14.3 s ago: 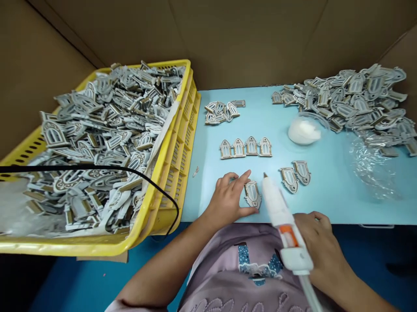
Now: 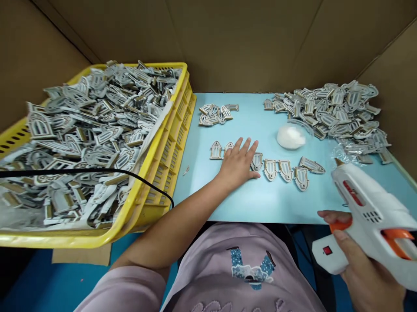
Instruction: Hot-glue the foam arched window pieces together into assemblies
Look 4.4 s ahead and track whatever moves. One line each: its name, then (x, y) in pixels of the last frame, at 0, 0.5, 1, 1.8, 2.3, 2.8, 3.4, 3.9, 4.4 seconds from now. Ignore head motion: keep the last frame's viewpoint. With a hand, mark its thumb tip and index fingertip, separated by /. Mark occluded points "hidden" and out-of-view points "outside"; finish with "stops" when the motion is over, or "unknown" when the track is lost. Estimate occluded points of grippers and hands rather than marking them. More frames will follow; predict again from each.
white and orange hot glue gun: hidden (314, 234) (301, 229) (282, 222) (283, 223) (276, 228) (291, 215) (311, 198) (321, 197)
foam arched window piece: (229, 148) (236, 187) (237, 191) (237, 192) (237, 192) (236, 191) (238, 189) (243, 183) (243, 183)
left hand: (256, 174)/(256, 145) (249, 222)/(252, 197) (240, 205)/(235, 172) (241, 206)/(235, 173) (241, 206)/(235, 173) (240, 204)/(234, 173) (238, 202)/(235, 172) (277, 227)/(291, 209) (303, 242)/(280, 233)

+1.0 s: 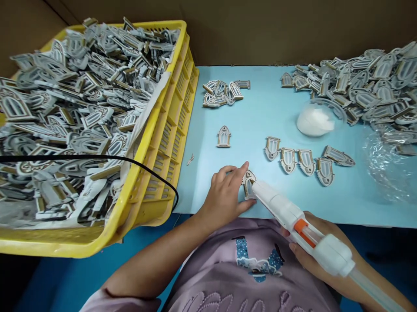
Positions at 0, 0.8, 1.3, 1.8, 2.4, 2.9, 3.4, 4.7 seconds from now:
white and orange hot glue gun: (328, 233) (305, 223) (304, 224) (296, 229) (321, 219) (359, 204) (372, 202) (336, 221)
foam arched window piece: (249, 185) (250, 186) (250, 186) (249, 186) (251, 183) (260, 178) (260, 178) (248, 181)
left hand: (252, 200)/(248, 163) (254, 202)/(248, 165) (254, 202)/(248, 165) (253, 200)/(248, 164) (251, 197)/(248, 163) (306, 236)/(332, 218) (337, 253)/(307, 240) (250, 206)/(246, 165)

